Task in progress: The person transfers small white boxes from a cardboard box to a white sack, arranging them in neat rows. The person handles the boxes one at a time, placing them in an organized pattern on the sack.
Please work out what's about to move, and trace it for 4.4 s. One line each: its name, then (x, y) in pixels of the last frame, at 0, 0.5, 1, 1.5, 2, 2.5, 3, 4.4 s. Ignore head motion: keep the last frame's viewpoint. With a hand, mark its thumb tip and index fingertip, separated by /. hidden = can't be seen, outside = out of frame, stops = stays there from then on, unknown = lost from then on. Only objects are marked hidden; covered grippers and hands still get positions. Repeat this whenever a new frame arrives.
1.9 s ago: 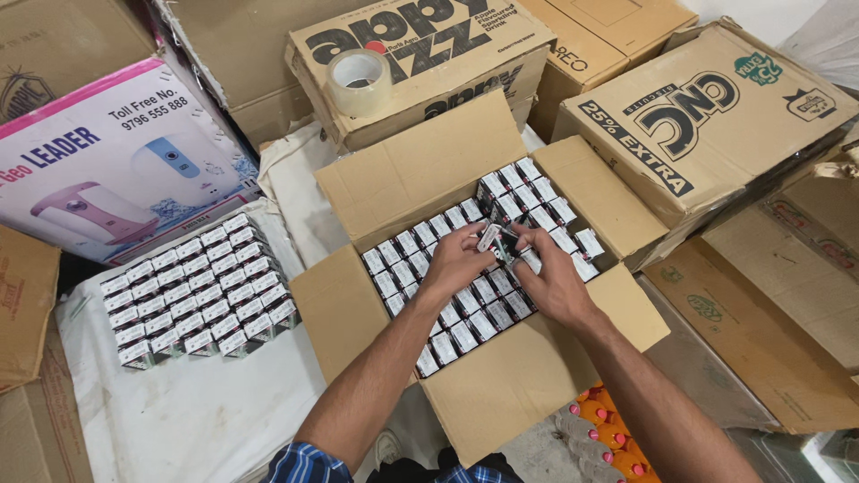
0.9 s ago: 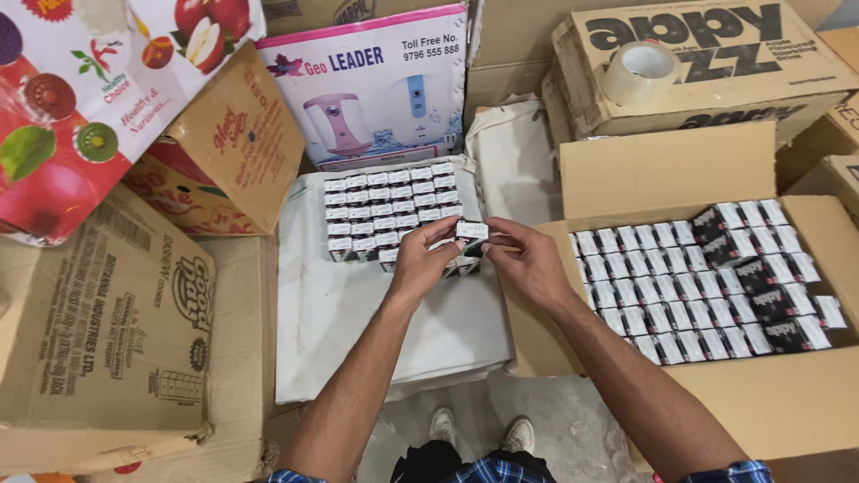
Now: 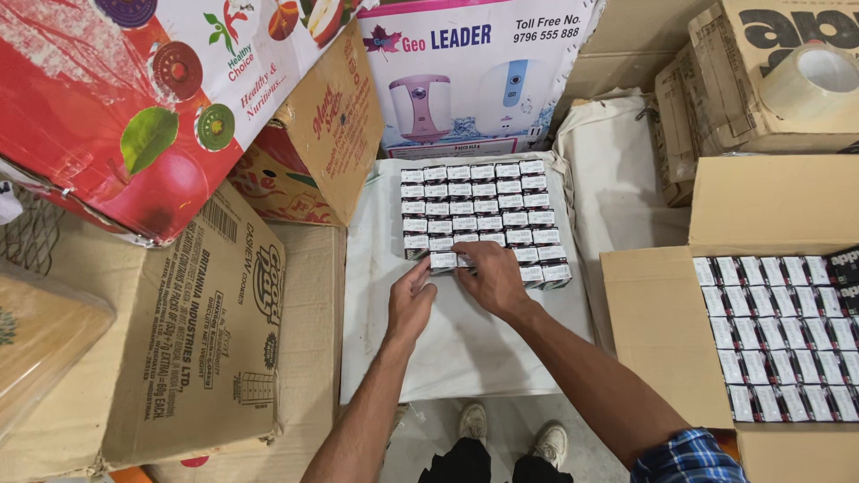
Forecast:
small white-topped black drink carton: outside outside outside outside outside outside outside (748, 275)
left hand: (432, 291)/(429, 256) (439, 298)/(430, 259) (440, 282)/(431, 245) (503, 290)/(508, 229) (674, 318)/(691, 251) (857, 373)/outside outside (781, 285)/(753, 251)
right hand: (462, 270)/(453, 249) (463, 276)/(457, 264) (482, 287)/(474, 264) (557, 294)/(554, 241) (769, 327)/(776, 269) outside outside (800, 300)/(807, 258)

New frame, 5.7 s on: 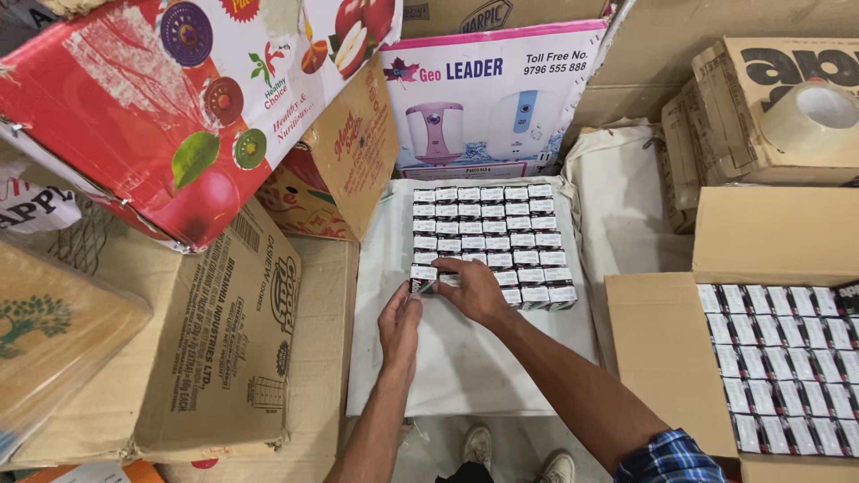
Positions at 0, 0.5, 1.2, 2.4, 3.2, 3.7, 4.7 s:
small white-topped black drink carton: outside outside outside outside outside (846, 297) (678, 287)
left hand: (419, 300)/(408, 284) (424, 296)/(413, 285) (440, 309)/(429, 253) (829, 373)/(841, 305) outside outside/(850, 289) (707, 296)/(697, 263)
right hand: (436, 285)/(432, 266) (441, 291)/(436, 275) (491, 296)/(485, 250) outside outside outside (721, 313)/(728, 275)

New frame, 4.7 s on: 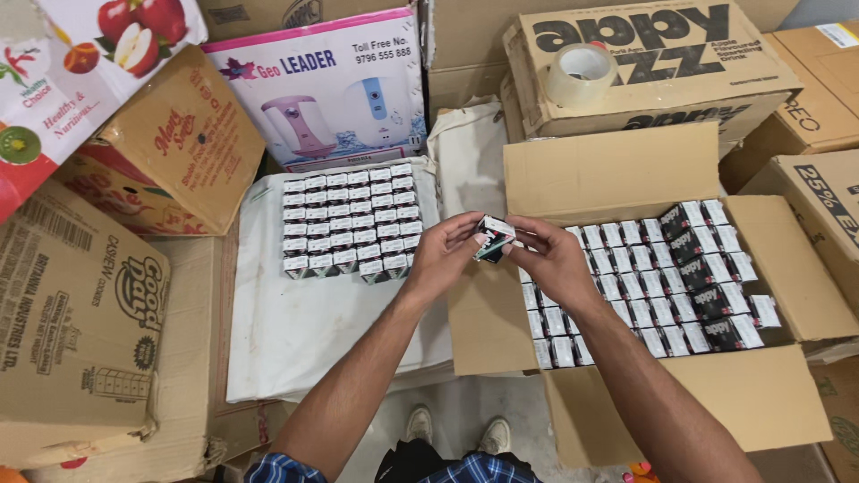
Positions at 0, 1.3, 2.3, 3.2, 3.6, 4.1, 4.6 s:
small white-topped black drink carton: (494, 237) (347, 276) stops
left hand: (485, 237)/(482, 211) (305, 277)/(323, 275) (311, 279)/(313, 236) (451, 279)/(468, 218) (581, 301)/(613, 243) (696, 347)/(727, 308) (714, 353)/(717, 316)
right hand: (504, 251)/(509, 218) (352, 282)/(345, 264) (345, 277)/(345, 229) (532, 279)/(552, 223) (667, 318)/(693, 262) (769, 355)/(779, 334) (739, 336)/(753, 339)

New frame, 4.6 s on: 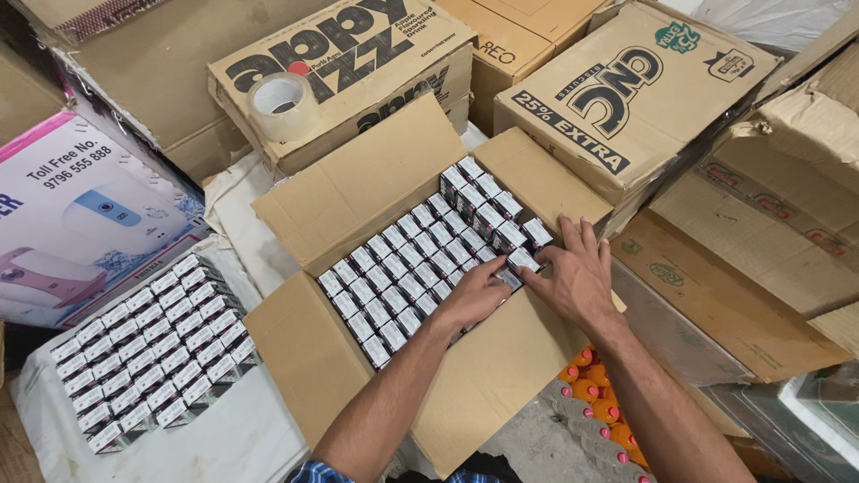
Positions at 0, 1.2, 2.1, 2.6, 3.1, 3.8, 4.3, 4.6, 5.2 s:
small white-topped black drink carton: (521, 264) (345, 281) (130, 431) (153, 432) stops
left hand: (508, 298)/(506, 259) (332, 279)/(291, 258) outside/(83, 456) outside/(107, 472) outside/(119, 461) outside/(27, 425) (211, 398)/(201, 322) (338, 343)/(337, 279) (475, 285)/(474, 236)
right hand: (520, 272)/(535, 265) (348, 319)/(351, 262) (133, 446)/(118, 415) (155, 437)/(131, 427) (153, 448)/(134, 438) (161, 422)/(114, 383) (307, 340)/(284, 288) (414, 303)/(400, 249) (524, 268)/(523, 231)

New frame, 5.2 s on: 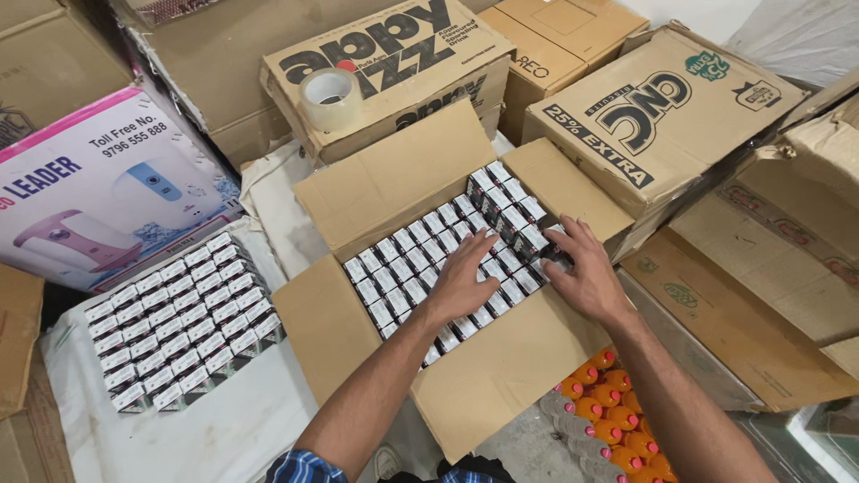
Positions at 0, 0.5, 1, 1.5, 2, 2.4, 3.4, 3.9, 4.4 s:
small white-topped black drink carton: (530, 240) (523, 247) (503, 255) (435, 252) (274, 318) (184, 385) (145, 416) (138, 421) (137, 419)
left hand: (494, 281)/(497, 234) (525, 260)/(517, 248) (511, 268)/(497, 249) (418, 254)/(400, 228) (239, 320)/(236, 308) (130, 423)/(149, 402) (75, 470)/(125, 439) (73, 469)/(123, 442) (95, 462)/(128, 441)
right hand: (543, 267)/(545, 233) (537, 266)/(533, 248) (519, 276)/(507, 263) (436, 269)/(451, 227) (279, 329)/(276, 297) (187, 399)/(181, 366) (141, 425)/(126, 409) (139, 430)/(126, 418) (148, 435)/(120, 412)

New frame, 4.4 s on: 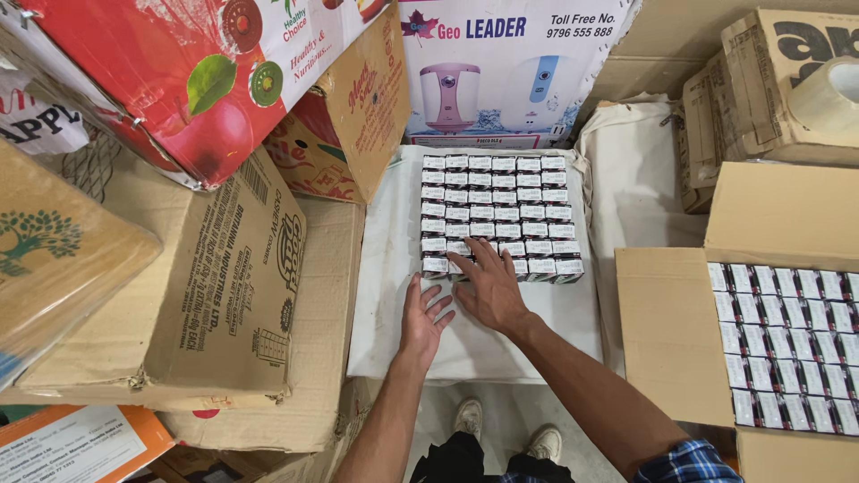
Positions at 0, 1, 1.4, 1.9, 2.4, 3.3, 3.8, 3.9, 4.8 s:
small white-topped black drink carton: outside outside outside outside outside outside outside (826, 332) (580, 282)
left hand: (413, 280)/(417, 276) (544, 274)/(550, 214) (691, 289)/(708, 227) outside outside outside outside outside (580, 289)/(577, 278)
right hand: (458, 289)/(447, 256) (608, 281)/(613, 227) (789, 308)/(812, 254) outside outside outside outside outside (614, 298)/(604, 269)

